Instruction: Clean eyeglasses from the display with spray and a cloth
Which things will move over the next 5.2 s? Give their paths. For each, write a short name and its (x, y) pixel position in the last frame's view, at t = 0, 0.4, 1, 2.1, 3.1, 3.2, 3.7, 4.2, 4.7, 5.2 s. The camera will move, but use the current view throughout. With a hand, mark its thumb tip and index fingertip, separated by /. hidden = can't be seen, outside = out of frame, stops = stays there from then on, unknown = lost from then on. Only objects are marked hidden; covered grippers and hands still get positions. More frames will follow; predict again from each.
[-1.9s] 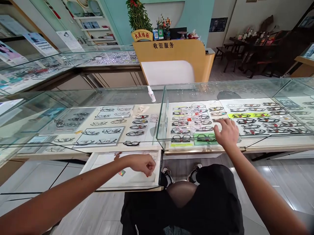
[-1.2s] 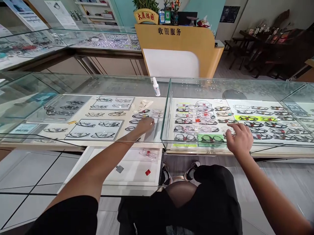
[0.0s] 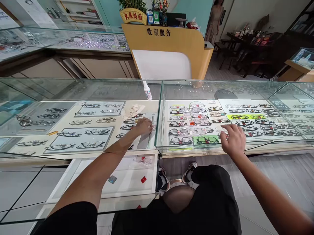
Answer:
white display drawer: (110, 181) (110, 181) (110, 181) (110, 181) (110, 181) (110, 181) (110, 181) (110, 181) (110, 181) (104, 189)
clear pink eyeglasses: (151, 121) (148, 134) (144, 156) (183, 102) (192, 102) (192, 102) stops
left hand: (154, 126)/(154, 123) (148, 134)/(147, 135) (141, 155)/(140, 155) (169, 103)/(164, 103) (190, 103)/(188, 104) (189, 104)/(188, 104) (192, 101)/(191, 101) (144, 126)/(153, 125) (70, 175)/(79, 165) (60, 184)/(55, 168)

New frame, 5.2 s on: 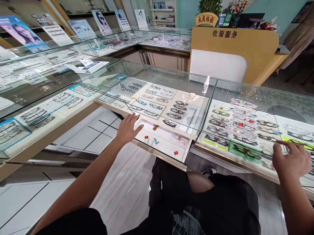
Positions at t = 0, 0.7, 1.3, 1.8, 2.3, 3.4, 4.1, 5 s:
white display drawer: (157, 142) (156, 138) (160, 130) (162, 128) (163, 126) hidden hidden hidden
clear pink eyeglasses: (244, 104) (244, 104) (244, 104) (244, 104) (244, 104) (244, 104) (245, 96) (243, 97)
left hand: (142, 125)/(140, 116) (141, 116)/(141, 109) (146, 104)/(128, 107) unknown
right hand: (278, 145)/(279, 139) (275, 149)/(277, 140) (272, 149)/(273, 143) (270, 147)/(272, 143) (270, 147)/(271, 142) (266, 145)/(268, 140) stops

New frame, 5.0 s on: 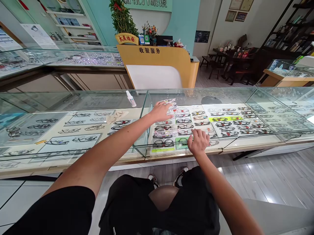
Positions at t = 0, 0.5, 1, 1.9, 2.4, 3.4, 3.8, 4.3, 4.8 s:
clear pink eyeglasses with yellow tag: (163, 134) (163, 134) (163, 134) (150, 88) (152, 89) (155, 88) (158, 88) (159, 90) (157, 88)
left hand: (173, 116)/(172, 106) (174, 117)/(172, 106) (168, 133)/(166, 134) (151, 90)/(152, 93) (154, 93)/(154, 95) (153, 94)/(155, 97) (157, 96)/(158, 99) (158, 97)/(159, 99) (153, 94)/(155, 96)
right hand: (190, 136)/(191, 130) (190, 135)/(191, 130) (191, 135)/(191, 130) (154, 92)/(156, 94) (155, 95)/(158, 99) (170, 89)/(173, 85) (159, 95)/(162, 95) (162, 96)/(164, 95) (168, 97)/(171, 87)

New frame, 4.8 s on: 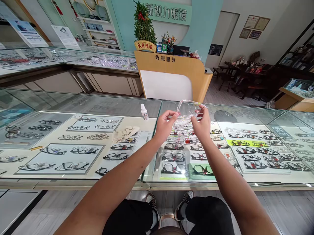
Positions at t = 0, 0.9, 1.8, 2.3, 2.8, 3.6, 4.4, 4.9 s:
clear pink eyeglasses with yellow tag: (186, 109) (164, 99) (188, 110) (196, 109) (197, 106) (182, 107) (187, 108) (190, 108)
small white spray bottle: (144, 112) (144, 112) (144, 112) (144, 111) (146, 108) (169, 118) (173, 119) (178, 122)
left hand: (178, 114)/(179, 116) (159, 101)/(159, 105) (182, 117)/(183, 115) (151, 108)/(139, 103) (156, 107)/(151, 106) (171, 110)/(173, 122) (176, 113)/(174, 125) (181, 118)/(178, 128)
right hand: (193, 117)/(198, 106) (181, 122)/(181, 121) (180, 121)/(180, 115) (187, 116)/(185, 114) (191, 114)/(185, 113) (182, 119)/(175, 118) (188, 115)/(180, 114) (190, 112)/(182, 113)

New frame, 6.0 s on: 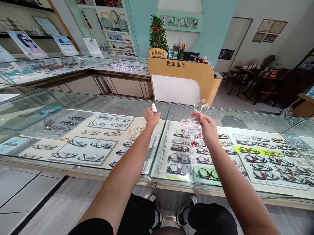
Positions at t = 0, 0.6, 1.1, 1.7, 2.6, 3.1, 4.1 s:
clear pink eyeglasses with yellow tag: (200, 111) (203, 113) (204, 114) (204, 114) (200, 113) (195, 114) (186, 120)
beige cleaning cloth: (134, 132) (134, 132) (136, 137) (112, 144) (170, 118) (188, 111) (189, 115)
left hand: (159, 113)/(155, 108) (142, 137)/(137, 126) (127, 143)/(132, 137) (118, 144)/(108, 143) (165, 114)/(163, 112) (182, 106)/(182, 107) (185, 117)/(183, 122)
right hand: (201, 114)/(194, 114) (202, 114)/(195, 114) (202, 115)/(195, 114) (202, 115)/(196, 114) (199, 116)/(191, 117) (194, 117)/(188, 120) (187, 123)/(181, 126)

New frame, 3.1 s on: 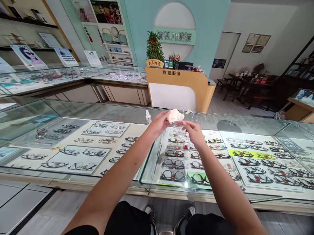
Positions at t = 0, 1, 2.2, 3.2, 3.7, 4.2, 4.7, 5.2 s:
clear pink eyeglasses with yellow tag: (184, 119) (174, 125) (174, 126) (180, 125) (180, 130) (172, 122) stops
beige cleaning cloth: (175, 116) (172, 120) (173, 121) (173, 113) (175, 114) (175, 123) (175, 131) (178, 134)
left hand: (171, 112)/(172, 113) (172, 122)/(172, 127) (169, 116)/(173, 120) (170, 126)/(173, 113) (172, 126)/(178, 115) unknown
right hand: (182, 122)/(177, 125) (175, 127)/(170, 131) (173, 129)/(170, 132) (182, 122)/(178, 125) (179, 124)/(175, 129) (185, 121)/(183, 122) (180, 125)/(178, 124) (181, 124)/(178, 124)

